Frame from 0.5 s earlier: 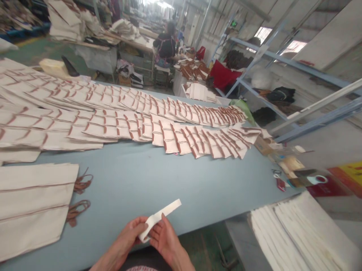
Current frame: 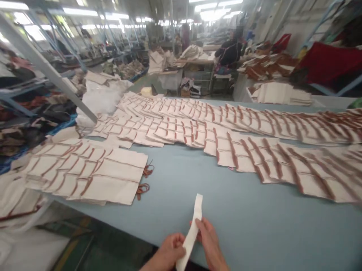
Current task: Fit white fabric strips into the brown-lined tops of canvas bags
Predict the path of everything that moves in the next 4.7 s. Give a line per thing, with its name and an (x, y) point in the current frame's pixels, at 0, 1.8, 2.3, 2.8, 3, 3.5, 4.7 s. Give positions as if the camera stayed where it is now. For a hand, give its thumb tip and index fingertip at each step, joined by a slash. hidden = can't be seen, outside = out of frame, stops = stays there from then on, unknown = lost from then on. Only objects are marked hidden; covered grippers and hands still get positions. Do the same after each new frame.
bundle of white fabric strips: (193, 230) (184, 250) (185, 237) outside outside outside outside
right hand: (195, 213)/(193, 217) (183, 239)/(185, 237) (186, 226)/(188, 224) outside/(165, 266) outside outside outside

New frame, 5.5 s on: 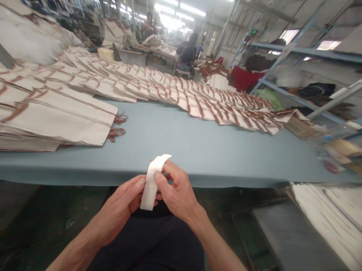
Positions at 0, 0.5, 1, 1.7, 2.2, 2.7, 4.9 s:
bundle of white fabric strips: (152, 179) (151, 164) (137, 193) (141, 203) (141, 199) (133, 211) hidden
white fabric strip: hidden hidden hidden hidden hidden (148, 194) (136, 132)
left hand: (149, 179)/(158, 180) (168, 190)/(160, 173) (145, 175)/(149, 179) unknown
right hand: (157, 174)/(155, 182) (150, 177)/(147, 178) (147, 166)/(143, 170) (141, 209)/(144, 224) (148, 199)/(138, 200) (152, 189)/(150, 199) (131, 141)/(131, 145)

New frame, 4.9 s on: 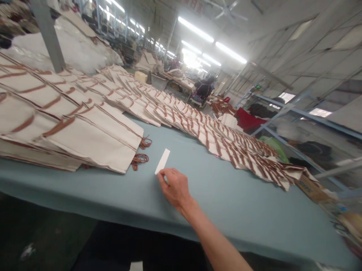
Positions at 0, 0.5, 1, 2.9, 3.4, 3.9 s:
white fabric strip: (162, 162) (161, 173) stops
white fabric strip: hidden hidden hidden (192, 127) (179, 167) (176, 179)
right hand: (159, 174)/(158, 178) (189, 218)/(187, 203) outside (203, 115)/(199, 121) (184, 177)/(182, 182) (198, 231)/(196, 212)

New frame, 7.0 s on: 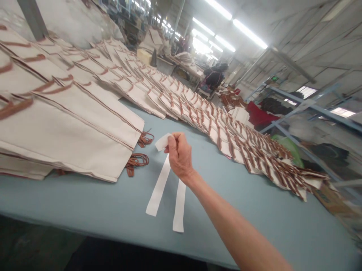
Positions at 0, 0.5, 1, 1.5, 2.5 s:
white fabric strip: (163, 142) (164, 174) (165, 181) stops
right hand: (171, 136)/(169, 141) (143, 193)/(145, 190) outside unknown

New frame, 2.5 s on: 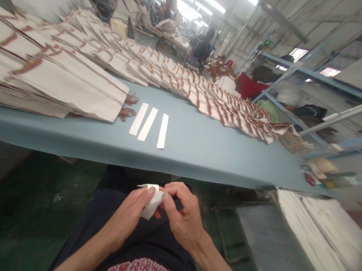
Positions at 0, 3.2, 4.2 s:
bundle of white fabric strips: (150, 200) (164, 191) (163, 200)
left hand: (159, 186)/(161, 201) (164, 176)/(167, 181) (156, 185)/(171, 185)
right hand: (166, 194)/(161, 202) (190, 152)/(188, 149) (174, 213)/(168, 214)

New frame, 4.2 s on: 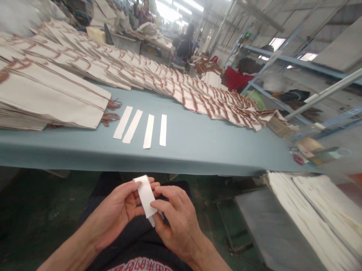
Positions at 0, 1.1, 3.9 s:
bundle of white fabric strips: (147, 197) (132, 201) hidden
white fabric strip: hidden (148, 186) (176, 127)
left hand: (141, 184)/(154, 182) (140, 177)/(141, 198) unknown
right hand: (158, 208)/(150, 208) (153, 171)/(150, 187) (188, 145)/(185, 146)

